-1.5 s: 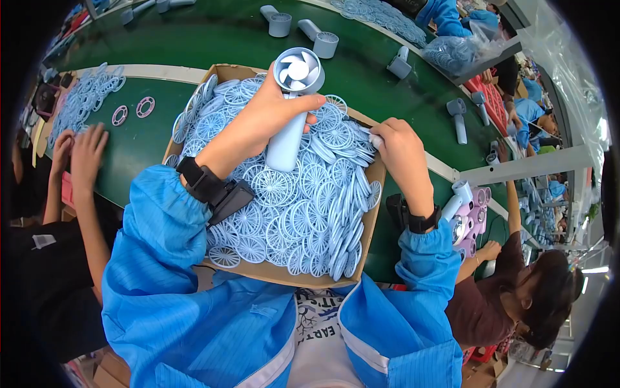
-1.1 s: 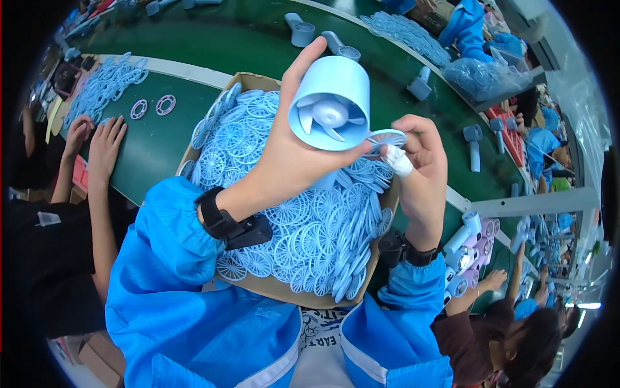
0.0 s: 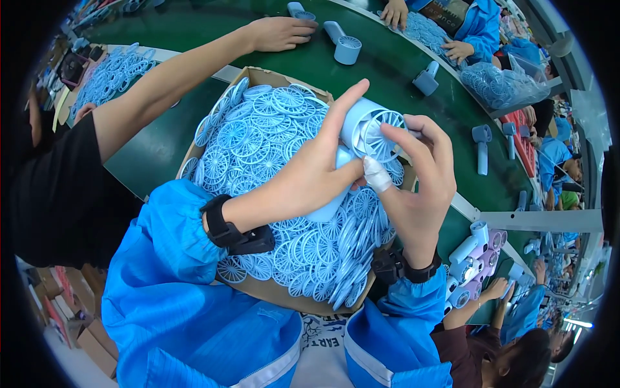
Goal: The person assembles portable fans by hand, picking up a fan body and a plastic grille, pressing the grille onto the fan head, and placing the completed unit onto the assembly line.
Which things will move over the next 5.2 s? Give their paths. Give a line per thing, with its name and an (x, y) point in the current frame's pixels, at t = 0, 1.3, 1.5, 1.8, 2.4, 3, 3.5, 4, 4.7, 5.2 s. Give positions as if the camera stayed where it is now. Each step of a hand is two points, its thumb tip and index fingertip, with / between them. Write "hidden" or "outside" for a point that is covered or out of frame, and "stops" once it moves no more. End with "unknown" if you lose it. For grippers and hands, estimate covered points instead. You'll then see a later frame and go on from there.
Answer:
light blue handheld fan: (354, 155) (347, 158) (346, 166) (321, 136) (368, 38) stops
round blue plastic grille: (380, 135) (353, 137) (351, 144) (330, 101) (316, 56) (316, 56) (316, 56) hidden hidden hidden
light blue handheld fan: (510, 139) (510, 139) (510, 139) (510, 139) (510, 139) (507, 191) (469, 154) (320, 89) (336, 116) (321, 110)
left hand: (364, 162)/(363, 84) (367, 149)/(371, 101) (360, 155)/(373, 111) (336, 108)/(333, 95) (332, 162)/(349, 154) (326, 166)/(342, 156) (339, 165)/(352, 155) (349, 109)/(322, 47) (370, 149)/(312, 38) (364, 138)/(312, 38)
right hand: (370, 168)/(387, 130) (381, 150)/(373, 103) (383, 143)/(377, 105) (391, 125)/(368, 106) (448, 155)/(443, 152) (473, 164)/(484, 163) (458, 160)/(467, 153) (390, 134)/(392, 115) (379, 161)/(387, 130) (368, 155)/(375, 126)

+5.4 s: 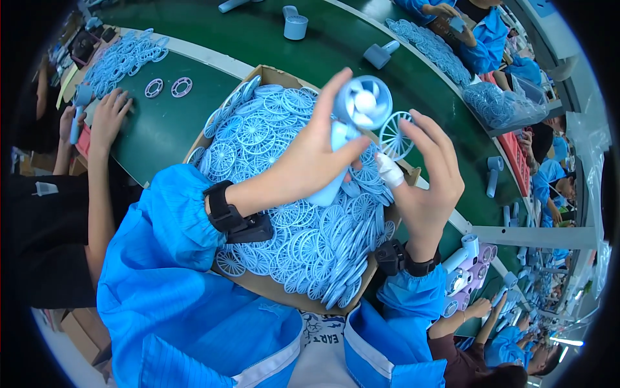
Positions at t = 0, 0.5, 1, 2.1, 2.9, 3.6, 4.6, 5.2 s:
light blue handheld fan: (349, 133) (365, 151) (358, 155) (337, 144) (383, 116) stops
round blue plastic grille: (396, 136) (387, 137) (382, 130) (347, 115) (377, 97) stops
light blue handheld fan: hidden hidden (498, 199) (498, 199) (487, 191) (453, 137) (338, 133) (327, 127)
left hand: (365, 151)/(347, 78) (366, 171)/(368, 96) (367, 175)/(371, 98) (357, 126)/(360, 91) (344, 151)/(350, 146) (370, 154)/(372, 136) (368, 151)/(336, 58) (368, 145)/(331, 58)
right hand: (380, 159)/(398, 126) (376, 163)/(392, 131) (379, 149)/(389, 117) (355, 146)/(369, 105) (484, 176)/(491, 173) (457, 154)/(456, 138) (388, 154)/(387, 137) (371, 168)/(379, 141)

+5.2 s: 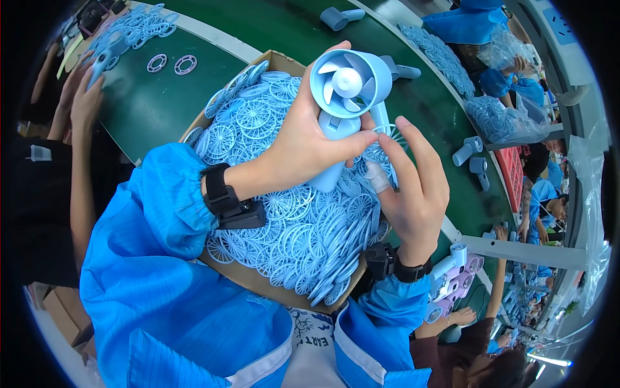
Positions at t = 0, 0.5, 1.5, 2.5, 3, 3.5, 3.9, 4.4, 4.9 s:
light blue handheld fan: (342, 114) (344, 118) (364, 150) (345, 118) (335, 109) (344, 111) (356, 116) (361, 127) (372, 141)
round blue plastic grille: (386, 142) (389, 144) (389, 134) (370, 154) hidden hidden hidden hidden hidden
round blue plastic grille: hidden hidden hidden hidden (358, 142) (380, 143) (394, 146) (396, 167) (397, 136)
left hand: (374, 140)/(346, 49) (377, 140)/(347, 49) (357, 161)/(384, 99) (366, 121)/(352, 62) (357, 115)/(334, 54) (367, 134)/(346, 52) (372, 146)/(357, 49) (378, 168)/(372, 62) (362, 165)/(378, 90)
right hand: (372, 163)/(384, 138) (381, 162)/(388, 133) (376, 159)/(395, 128) (362, 154)/(376, 120) (369, 161)/(368, 138) (392, 159)/(394, 135) (400, 156)/(402, 139) (422, 185)/(378, 153) (372, 160)/(401, 129)

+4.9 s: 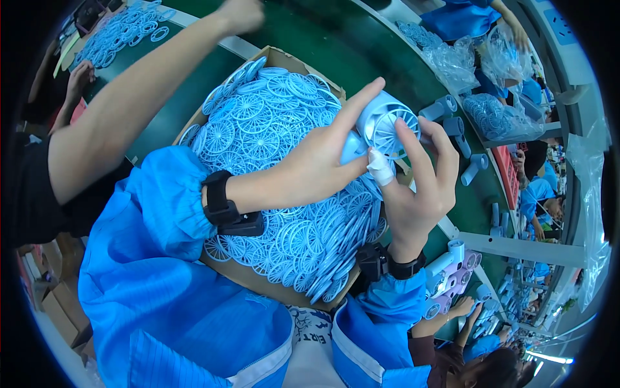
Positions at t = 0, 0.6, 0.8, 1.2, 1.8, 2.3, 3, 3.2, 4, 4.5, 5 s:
light blue handheld fan: (370, 138) (368, 145) (357, 152) (332, 151) (301, 136) (342, 50) (342, 50) (342, 50) hidden hidden hidden
round blue plastic grille: (395, 132) (391, 133) (383, 130) (356, 133) (327, 115) (335, 57) (335, 57) (335, 57) hidden hidden hidden
light blue handheld fan: (474, 168) (474, 168) (474, 168) (474, 168) (474, 168) (470, 150) (409, 113) (373, 113) (363, 99) (332, 83) (329, 84)
round blue plastic grille: hidden hidden hidden hidden hidden hidden hidden (370, 149) (393, 118) (388, 108) (400, 92)
left hand: (361, 162)/(379, 86) (368, 163)/(382, 89) (371, 174)/(379, 105) (373, 138)/(381, 102) (362, 132)/(373, 106) (363, 119)/(376, 105) (376, 125)/(379, 114) (370, 133)/(362, 94) (377, 120)/(337, 18) (374, 107)/(327, 16) (368, 95)/(331, 28)
right hand: (372, 157)/(403, 125) (367, 156)/(394, 125) (373, 149)/(394, 114) (392, 146)/(395, 107) (392, 135)/(384, 112) (452, 151)/(461, 150) (412, 172)/(404, 146) (379, 155)/(373, 134) (390, 126)/(397, 106) (381, 132)/(382, 102) (395, 124)/(402, 104)

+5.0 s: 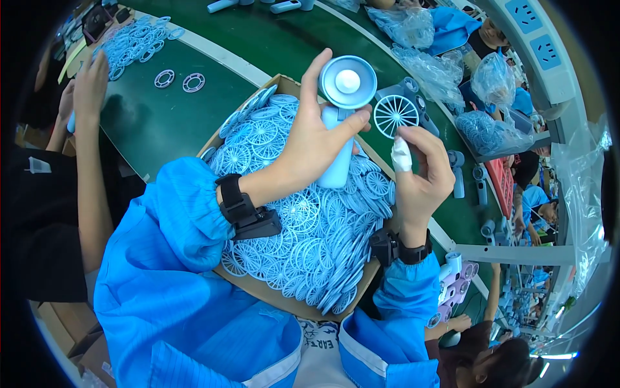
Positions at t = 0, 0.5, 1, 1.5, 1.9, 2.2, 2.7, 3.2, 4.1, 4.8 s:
light blue handheld fan: (341, 114) (346, 110) (342, 112) (342, 114) (355, 125) (356, 127) (351, 138) (357, 145) (339, 70) (282, 32)
round blue plastic grille: (396, 116) (388, 123) (391, 123) (391, 121) (374, 120) (374, 121) (375, 120) (382, 119) hidden (265, 33)
light blue handheld fan: (442, 134) (442, 134) (442, 134) (442, 134) (442, 134) (442, 134) (442, 134) (442, 134) (433, 131) (315, 80)
left hand: (369, 120)/(335, 58) (373, 129)/(332, 43) (372, 136)/(326, 48) (368, 126)/(336, 56) (350, 142)/(361, 80) (350, 144)/(363, 80) (355, 150)/(367, 90) (369, 139)/(381, 90) (354, 96)/(359, 70) (343, 89)/(335, 80)
right hand: (392, 145)/(399, 127) (372, 143)/(384, 120) (370, 140)/(389, 116) (371, 136)/(399, 109) (365, 143)/(379, 110) (365, 146)/(377, 112) (367, 147)/(373, 117) (375, 131)/(381, 98) (426, 135)/(434, 127) (362, 144)/(352, 132)

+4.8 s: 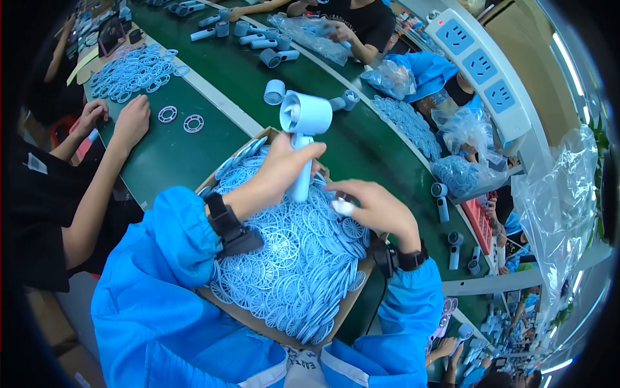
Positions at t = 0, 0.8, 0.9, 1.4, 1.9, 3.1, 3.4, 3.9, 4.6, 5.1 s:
light blue handheld fan: (303, 141) (308, 146) (305, 146) (307, 151) (305, 151) (309, 130) (310, 130) (323, 155) stops
light blue handheld fan: (344, 101) (350, 111) (361, 135) (394, 265) (409, 254) stops
left hand: (326, 148)/(319, 138) (332, 158)/(321, 143) (330, 155)/(320, 142) (329, 151)/(317, 143) (327, 145)/(316, 140) (332, 145)/(294, 79) (333, 140)/(293, 80) (324, 170)/(330, 117) (327, 168)/(333, 120) (335, 163)/(338, 124)
right hand: (341, 196)/(333, 184) (344, 136)/(344, 130) (361, 158)/(362, 154) (398, 255)/(393, 249) (342, 217)/(335, 199) (345, 156)/(352, 141) (331, 161)/(344, 136) (330, 164)/(343, 139) (332, 163)/(339, 140) (341, 152)/(349, 125)

